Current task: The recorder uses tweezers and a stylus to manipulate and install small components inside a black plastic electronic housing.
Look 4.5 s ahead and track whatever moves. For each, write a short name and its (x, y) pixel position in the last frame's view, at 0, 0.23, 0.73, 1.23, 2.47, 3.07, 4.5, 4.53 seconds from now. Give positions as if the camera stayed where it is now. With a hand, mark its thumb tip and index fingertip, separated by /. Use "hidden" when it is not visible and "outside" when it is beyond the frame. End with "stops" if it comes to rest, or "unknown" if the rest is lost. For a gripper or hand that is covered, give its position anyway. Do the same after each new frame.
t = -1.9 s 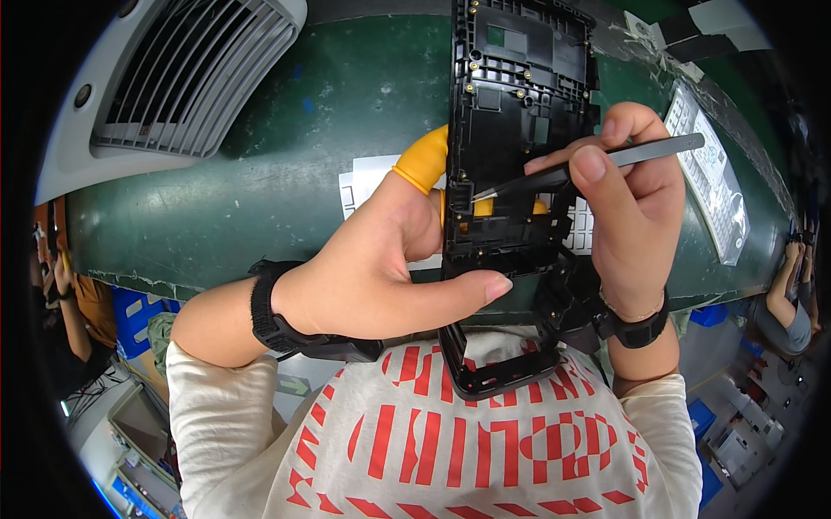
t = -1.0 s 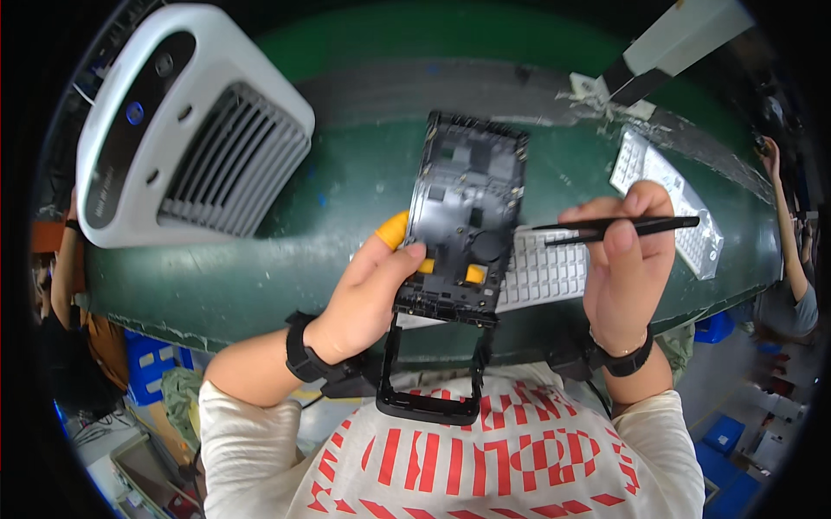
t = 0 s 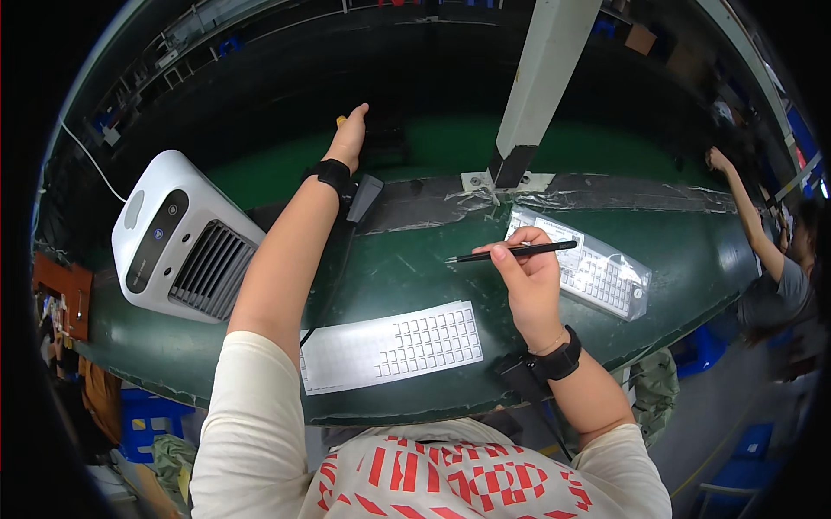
black tweezers: (514, 252) (510, 251) (554, 273) (463, 313) (480, 262) hidden (432, 431) (433, 429)
left hand: (371, 109)/(367, 115) (368, 119)/(373, 121) (320, 275)/(373, 294) (324, 278)/(375, 301) (325, 283)/(378, 310) (327, 288)/(378, 313) (309, 285)/(367, 293) (309, 284)/(367, 293)
right hand: (497, 250)/(511, 241) (499, 247)/(511, 239) (535, 265)/(553, 254) (445, 318)/(461, 303) (482, 251)/(481, 251) (452, 345)/(472, 314) (493, 430)/(541, 363) (493, 429)/(540, 361)

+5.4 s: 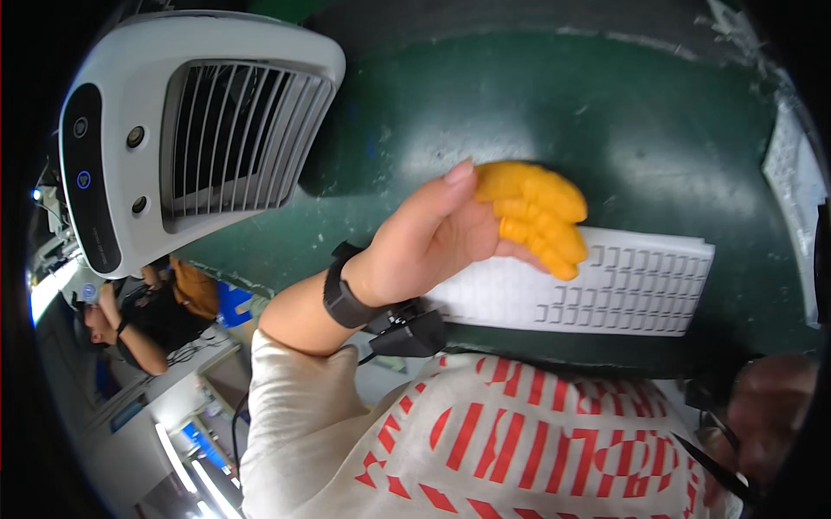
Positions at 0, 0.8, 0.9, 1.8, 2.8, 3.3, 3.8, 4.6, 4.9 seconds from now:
black tweezers: hidden (691, 165) (679, 162) (678, 159) (759, 285) (676, 273) (663, 278) (661, 271) (657, 270)
black plastic housing: hidden hidden hidden hidden (560, 204) (562, 299) hidden hidden (555, 308)
left hand: (430, 159)/(550, 197) (423, 235)/(528, 207) (460, 209)/(559, 189) unknown

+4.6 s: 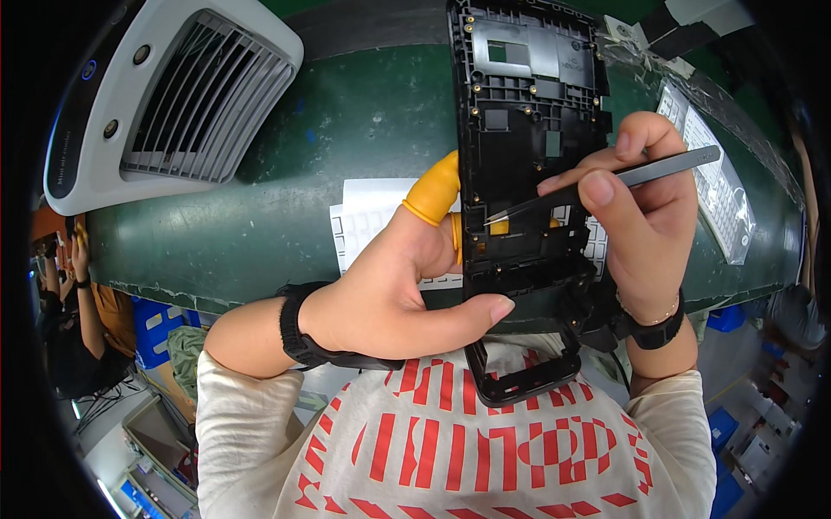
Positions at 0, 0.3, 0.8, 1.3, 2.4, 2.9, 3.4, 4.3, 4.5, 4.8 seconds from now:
black tweezers: (601, 184) (598, 184) (654, 154) (749, 239) (601, 190) (599, 186) (646, 153) (647, 162) (652, 158) (721, 172)
black plastic housing: hidden (528, 200) (510, 192) outside hidden hidden outside outside outside hidden
right hand: (592, 176)/(613, 143) (588, 177)/(613, 144) (671, 168)/(681, 136) (771, 262)/(764, 236) (570, 188)/(596, 173) (571, 184)/(596, 169) (632, 148)/(643, 135) (628, 160)/(636, 147) (643, 154)/(647, 140) (735, 166)/(723, 149)

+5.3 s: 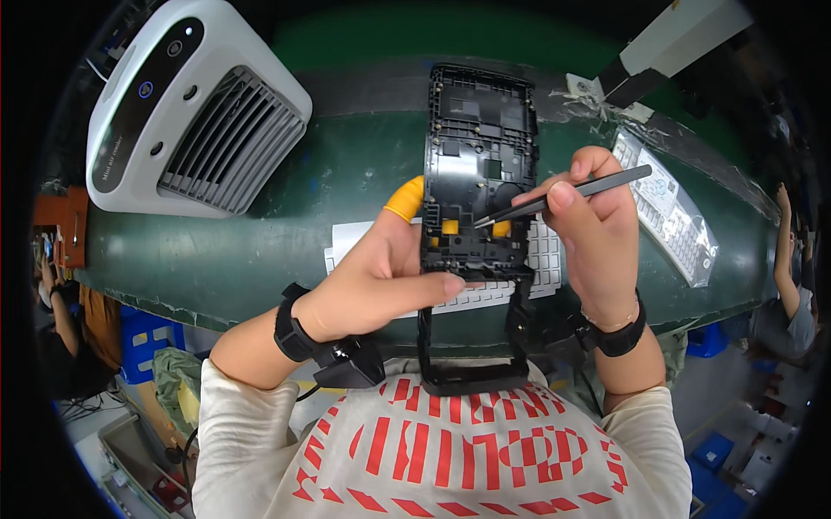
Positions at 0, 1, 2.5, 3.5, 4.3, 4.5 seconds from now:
black tweezers: (562, 197) (543, 223) (568, 208) (613, 200) (555, 201) (550, 198)
black plastic housing: (478, 221) hidden (472, 222) (370, 6) stops
right hand: (559, 189)/(576, 171) (542, 208)/(559, 189) (559, 210)/(575, 178) (602, 193)/(617, 180) (529, 201)/(547, 191) (526, 201)/(543, 189)

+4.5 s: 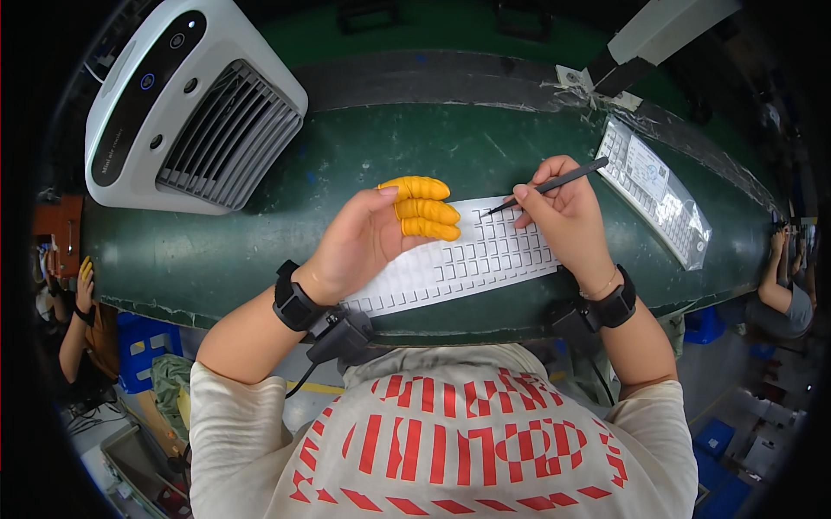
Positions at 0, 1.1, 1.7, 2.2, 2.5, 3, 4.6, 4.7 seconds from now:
black tweezers: (545, 187) (572, 210) (646, 207) (618, 197) (567, 202) (562, 215) (543, 217) (544, 217)
black plastic housing: (523, 18) (414, 9) (480, 24) (495, 206) (496, 216) (499, 217) (487, 219) (485, 219)
left hand: (391, 188)/(447, 193) outside (453, 71)/(452, 35) (463, 268)/(455, 156) (471, 287)/(463, 165) (470, 306)/(457, 164) (460, 257)/(454, 170) (457, 252)/(454, 173)
right hand: (521, 190)/(537, 178) (555, 212)/(563, 198) (668, 210)/(648, 190) (611, 204)/(616, 177) (559, 198)/(576, 173) (561, 208)/(574, 186) (534, 216)/(553, 197) (533, 216)/(552, 197)

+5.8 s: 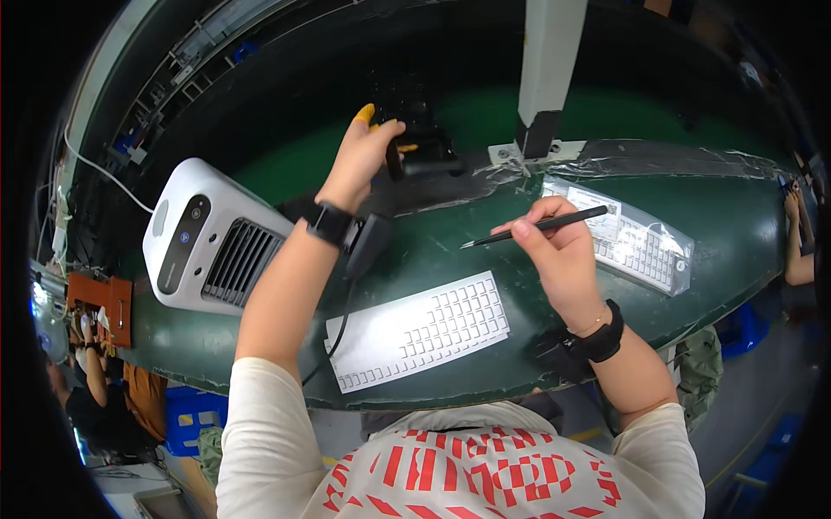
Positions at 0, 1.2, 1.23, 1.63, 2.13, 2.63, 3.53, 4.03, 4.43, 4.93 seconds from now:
black tweezers: (536, 227) (528, 279) (515, 293) (460, 296) (455, 298) (433, 263) (421, 283) (415, 293) stops
black plastic housing: hidden (340, 272) (340, 275) (353, 279) (360, 288) (366, 296) (396, 311) stops
left hand: (408, 122)/(399, 113) (305, 253)/(367, 231) (304, 261)/(366, 240) (316, 254)/(371, 241) (316, 256)/(371, 245) (352, 306)/(370, 268) (385, 374)/(370, 282) unknown
right hand: (520, 226)/(531, 218) (502, 274)/(519, 250) (493, 296)/(511, 269) (441, 306)/(451, 291) (440, 303)/(452, 287) (432, 245)/(445, 237) unknown

